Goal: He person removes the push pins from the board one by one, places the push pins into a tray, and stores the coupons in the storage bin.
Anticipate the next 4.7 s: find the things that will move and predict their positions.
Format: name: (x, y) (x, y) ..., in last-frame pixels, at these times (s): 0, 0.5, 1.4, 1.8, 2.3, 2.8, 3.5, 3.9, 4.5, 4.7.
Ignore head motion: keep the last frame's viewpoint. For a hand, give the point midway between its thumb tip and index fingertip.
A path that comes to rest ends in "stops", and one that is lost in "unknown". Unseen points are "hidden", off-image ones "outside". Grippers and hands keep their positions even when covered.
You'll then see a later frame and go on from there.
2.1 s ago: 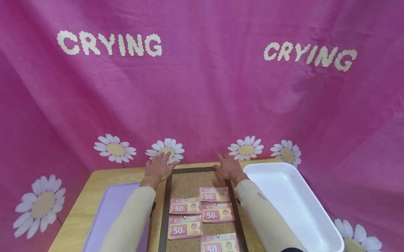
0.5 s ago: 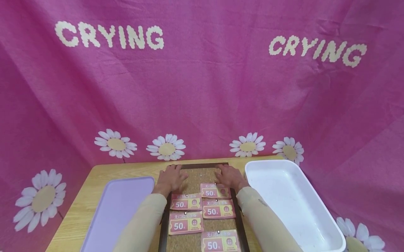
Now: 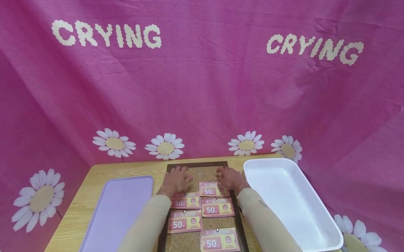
left hand: (193, 170) (197, 174) (204, 179) (207, 179) (211, 181) (214, 180) stops
right hand: (219, 173) (221, 179) (221, 182) (221, 183) (222, 185) stops

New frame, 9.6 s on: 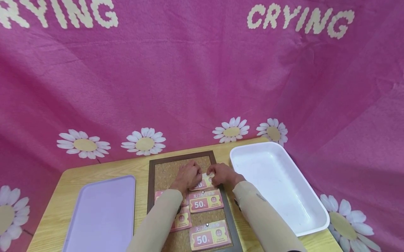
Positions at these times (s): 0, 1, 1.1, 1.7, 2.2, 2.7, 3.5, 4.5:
left hand: (203, 173) (203, 174) (203, 174) (203, 174) (203, 174) (201, 174) (191, 172) (172, 175)
right hand: (213, 177) (213, 176) (213, 176) (213, 176) (213, 176) (213, 176) (211, 172) (209, 167)

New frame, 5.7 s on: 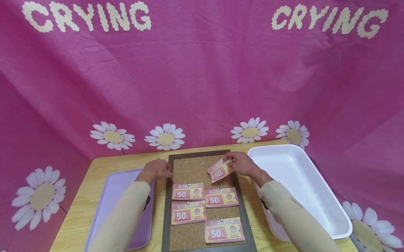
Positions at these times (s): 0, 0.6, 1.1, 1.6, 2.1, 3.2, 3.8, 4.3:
pink and yellow coupon: (220, 170) (224, 167) (229, 164) (240, 161) (250, 160) (265, 164) (269, 173) (272, 177)
left hand: (172, 173) (164, 175) (155, 176) (148, 179) (145, 181) (139, 187) (137, 188) (135, 192)
right hand: (227, 161) (231, 158) (239, 155) (249, 153) (259, 153) (273, 161) (277, 168) (280, 173)

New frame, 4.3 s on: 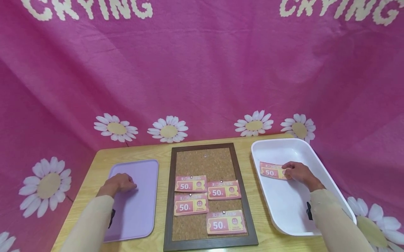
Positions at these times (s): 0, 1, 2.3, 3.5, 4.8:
left hand: (138, 184) (139, 185) (156, 178) (178, 179) (188, 180)
right hand: (284, 168) (285, 165) (264, 157) (239, 162) (222, 169)

